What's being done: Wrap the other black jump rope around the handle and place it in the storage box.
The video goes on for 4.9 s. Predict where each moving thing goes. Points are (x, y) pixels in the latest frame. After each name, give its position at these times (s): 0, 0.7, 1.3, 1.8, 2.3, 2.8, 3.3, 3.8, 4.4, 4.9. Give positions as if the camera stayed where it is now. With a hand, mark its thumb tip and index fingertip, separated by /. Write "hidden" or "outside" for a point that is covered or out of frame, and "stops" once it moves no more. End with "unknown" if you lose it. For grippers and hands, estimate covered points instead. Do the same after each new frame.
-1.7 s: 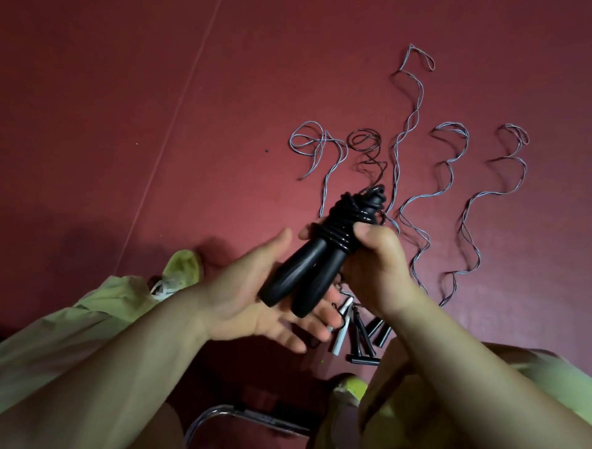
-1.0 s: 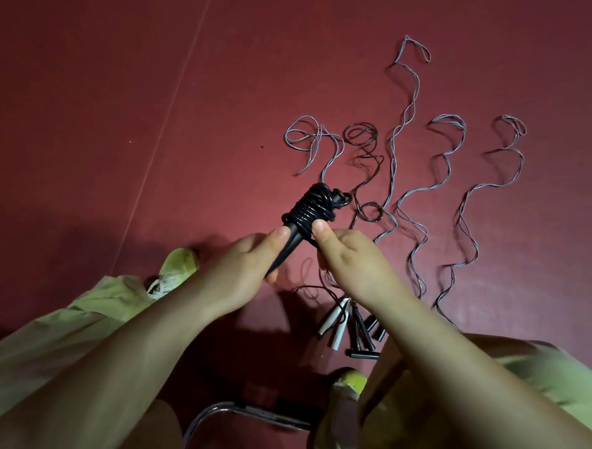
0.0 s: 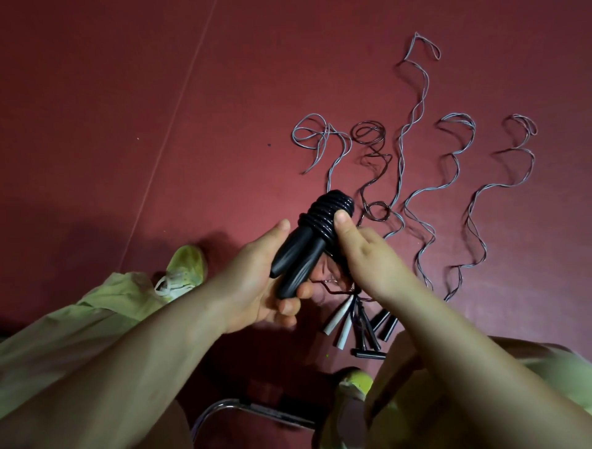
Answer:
black jump rope with thick handles: (313, 237) (322, 236) (334, 232) (311, 229) (322, 236) (332, 253) (313, 235) (317, 246) (356, 294) hidden
left hand: (290, 217)/(325, 276) (313, 250)/(297, 258) (295, 221)/(346, 291) (294, 219)/(314, 266) (317, 251)/(293, 253) (316, 231)/(377, 311) (301, 212)/(324, 279) (315, 255)/(286, 287) (324, 254)/(379, 337) unknown
right hand: (335, 208)/(336, 269) (319, 211)/(313, 265) (343, 227)/(317, 263) (326, 214)/(326, 271) (317, 215)/(323, 266) (346, 242)/(328, 277) (335, 216)/(326, 257) (315, 220)/(317, 280) (371, 290)/(358, 300) unknown

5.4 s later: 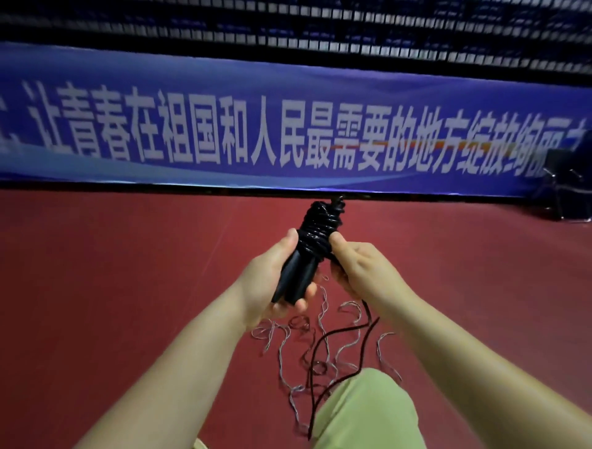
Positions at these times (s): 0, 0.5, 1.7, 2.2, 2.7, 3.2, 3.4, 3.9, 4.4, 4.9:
black jump rope with thick handles: (309, 248) (372, 206) (371, 266) (387, 276) (373, 304) (359, 335) (359, 327) (369, 300) (383, 351) (365, 318)
left hand: (298, 228)/(322, 274) (370, 227)/(345, 222) (359, 260)/(382, 292) (379, 315)/(370, 284) unknown
right hand: (327, 231)/(337, 271) (377, 191)/(392, 248) (399, 256)/(394, 300) (404, 256)/(375, 283) unknown

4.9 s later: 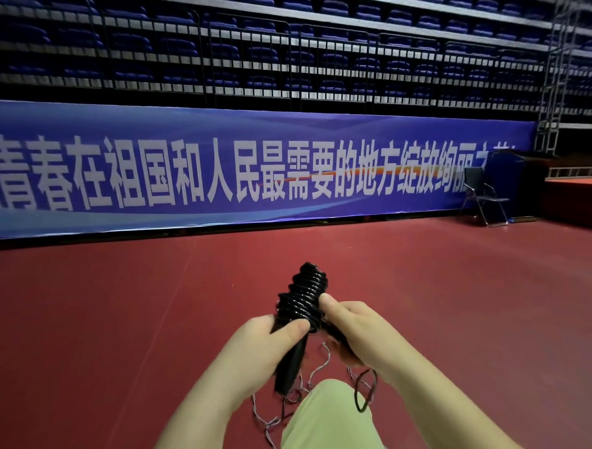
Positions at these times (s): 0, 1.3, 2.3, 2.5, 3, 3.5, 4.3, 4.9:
black jump rope with thick handles: (300, 313) (316, 309) (306, 333) (304, 330) (306, 335) (279, 324) (295, 331) (303, 334)
left hand: (309, 313)/(304, 337) (327, 323)/(320, 332) (298, 310)/(333, 358) (305, 301)/(330, 344) (324, 365)/(327, 299) (298, 333)/(292, 301) (316, 338)/(302, 298) (315, 344)/(309, 295)
right hand: (315, 292)/(326, 331) (339, 267)/(337, 317) (317, 303)/(333, 337) (316, 300)/(334, 340) (327, 323)/(315, 330) (352, 338)/(371, 334) (326, 312)/(313, 287) (335, 296)/(335, 272)

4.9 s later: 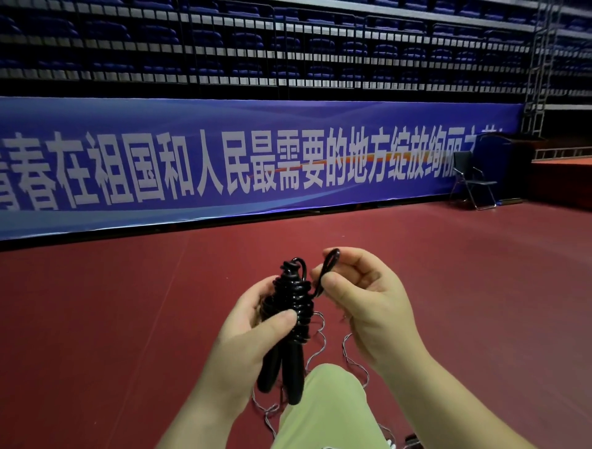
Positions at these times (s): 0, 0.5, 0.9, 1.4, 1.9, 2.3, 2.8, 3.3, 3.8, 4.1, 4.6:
black jump rope with thick handles: (290, 319) (289, 316) (296, 338) (299, 367) (298, 365) (297, 363) (291, 352) (296, 340) (301, 349) (321, 354) (374, 328)
left hand: (302, 328)/(297, 281) (300, 332)/(305, 291) (306, 366)/(305, 290) (312, 398)/(319, 307) (311, 397)/(316, 306) (306, 395)/(311, 300) (311, 381)/(311, 286) (303, 357)/(297, 290) (306, 370)/(311, 303) (332, 371)/(338, 313) (375, 322)/(369, 302)
right hand: (320, 280)/(320, 257) (324, 281)/(308, 278) (337, 324)/(312, 305) (325, 343)/(320, 332) (322, 335)/(312, 332) (312, 317)/(308, 324) (302, 305)/(315, 311) (314, 301)/(318, 293) (314, 291)/(312, 299) (327, 303)/(342, 315) (394, 318)/(377, 329)

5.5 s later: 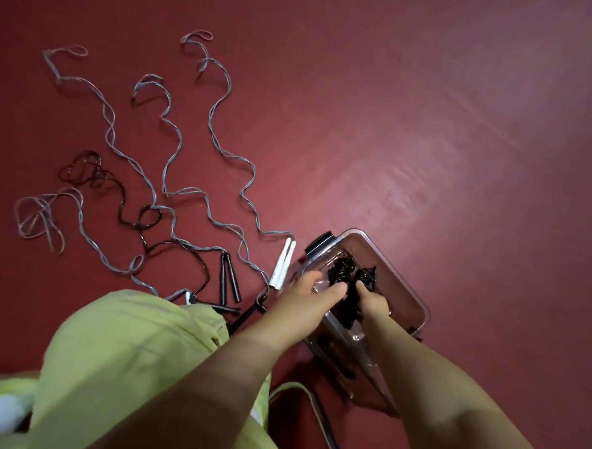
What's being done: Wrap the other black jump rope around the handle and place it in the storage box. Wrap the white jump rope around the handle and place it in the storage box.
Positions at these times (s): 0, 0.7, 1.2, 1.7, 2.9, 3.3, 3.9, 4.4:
white-handled jump rope with gray cord: (102, 255) (102, 255) (102, 255) (64, 346) hidden hidden hidden hidden
left hand: (348, 281)/(330, 269) (37, 236)/(48, 223) (97, 317)/(108, 317) (92, 318)/(107, 315) unknown
right hand: (353, 280)/(353, 298) (99, 234)/(98, 225) (121, 298)/(133, 292) (119, 302)/(127, 311) unknown

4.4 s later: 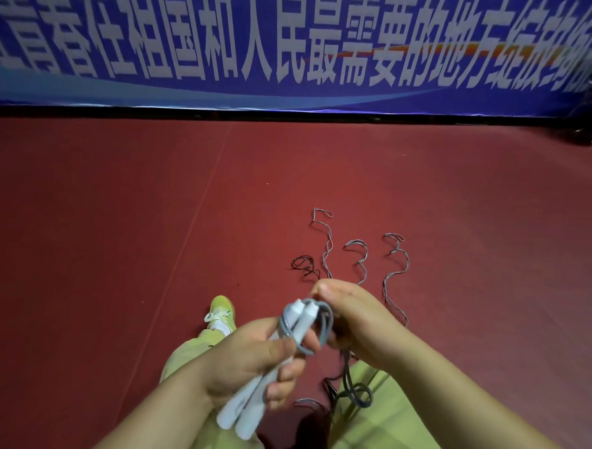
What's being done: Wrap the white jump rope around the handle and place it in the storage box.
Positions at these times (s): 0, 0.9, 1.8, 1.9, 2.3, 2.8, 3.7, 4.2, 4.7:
white-handled jump rope with gray cord: (276, 361) (275, 356) (329, 367) (333, 355) (264, 348) (273, 364) (289, 361) (289, 337) (296, 362)
left hand: (304, 342)/(320, 344) (310, 314)/(313, 317) (335, 370)/(312, 364) (343, 368)/(332, 355) (285, 318)/(281, 322) (294, 349)/(298, 355) (294, 319)/(315, 377) (293, 343)/(271, 360) (299, 327)/(309, 379)
right hand: (311, 290)/(318, 313) (302, 316)/(323, 349) (304, 300)/(311, 306) (298, 298)/(307, 303) (300, 324)/(307, 359) (311, 320)/(330, 344) (317, 313)/(317, 338) (302, 315)/(309, 346) (315, 315)/(321, 335)

